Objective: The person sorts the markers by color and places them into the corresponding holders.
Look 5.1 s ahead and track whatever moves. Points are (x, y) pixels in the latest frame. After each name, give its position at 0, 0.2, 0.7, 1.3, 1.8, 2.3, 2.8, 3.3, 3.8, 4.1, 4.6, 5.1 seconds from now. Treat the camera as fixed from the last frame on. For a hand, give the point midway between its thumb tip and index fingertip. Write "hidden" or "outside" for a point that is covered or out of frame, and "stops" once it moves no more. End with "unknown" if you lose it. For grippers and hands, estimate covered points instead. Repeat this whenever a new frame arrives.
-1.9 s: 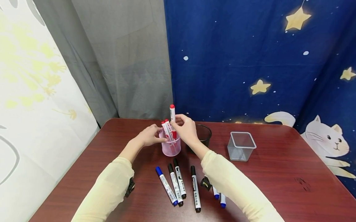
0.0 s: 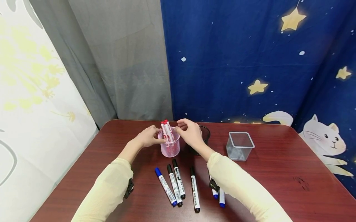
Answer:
left hand: (161, 137) (161, 137) (161, 137) (161, 137) (161, 137) (160, 136) (158, 133) (158, 141) (171, 164) (171, 175) (172, 185) (172, 186)
right hand: (173, 125) (177, 127) (188, 130) (198, 133) (201, 135) stops

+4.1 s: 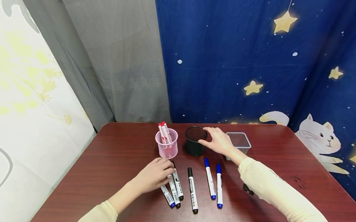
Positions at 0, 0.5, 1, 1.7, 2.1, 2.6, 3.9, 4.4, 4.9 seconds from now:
black-capped white marker: (172, 186) (172, 186) (173, 187) (173, 188) (173, 187) (177, 182) (178, 141) (183, 130) (186, 124)
left hand: (169, 176) (170, 186) (169, 187) (170, 189) (171, 188) (174, 184) (176, 141) (181, 129) (185, 121)

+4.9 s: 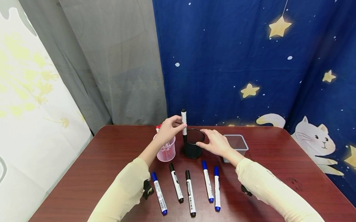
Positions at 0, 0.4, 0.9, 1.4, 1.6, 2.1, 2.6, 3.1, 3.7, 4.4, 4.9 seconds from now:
black-capped white marker: (184, 126) (187, 125) (188, 136) (194, 139) stops
left hand: (182, 123) (185, 122) (186, 126) (181, 125) (178, 126) (174, 139) (175, 155) (178, 180) (171, 184) (174, 187) (175, 188)

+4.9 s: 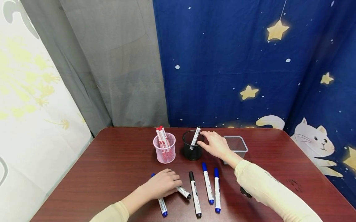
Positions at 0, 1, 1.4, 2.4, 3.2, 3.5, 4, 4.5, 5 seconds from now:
black-capped white marker: (176, 186) (180, 180) (183, 174) (184, 145) (185, 129) (186, 127) (187, 127) (188, 135) (192, 139)
left hand: (175, 190) (179, 182) (181, 175) (182, 144) (183, 127) (184, 124) (185, 124) (186, 127) (181, 129)

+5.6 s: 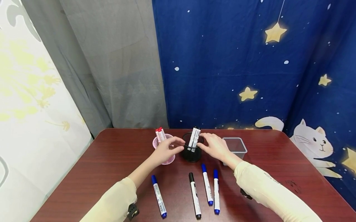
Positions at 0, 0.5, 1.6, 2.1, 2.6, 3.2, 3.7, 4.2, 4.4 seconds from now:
black-capped white marker: (195, 195) (195, 195) (195, 195) (194, 196) (193, 196) (193, 198) (197, 196) (196, 187) (197, 182)
left hand: (181, 146) (189, 173) (193, 199) (192, 200) (191, 200) (192, 201) (193, 199) (194, 190) (195, 184)

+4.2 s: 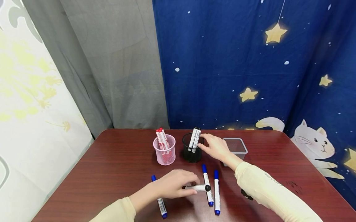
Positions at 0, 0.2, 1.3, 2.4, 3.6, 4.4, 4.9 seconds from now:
black-capped white marker: (196, 187) (197, 182) (190, 153) (187, 131) (187, 137) (186, 141) (186, 141)
left hand: (194, 191) (195, 185) (189, 152) (185, 130) (184, 129) (178, 127) (177, 141)

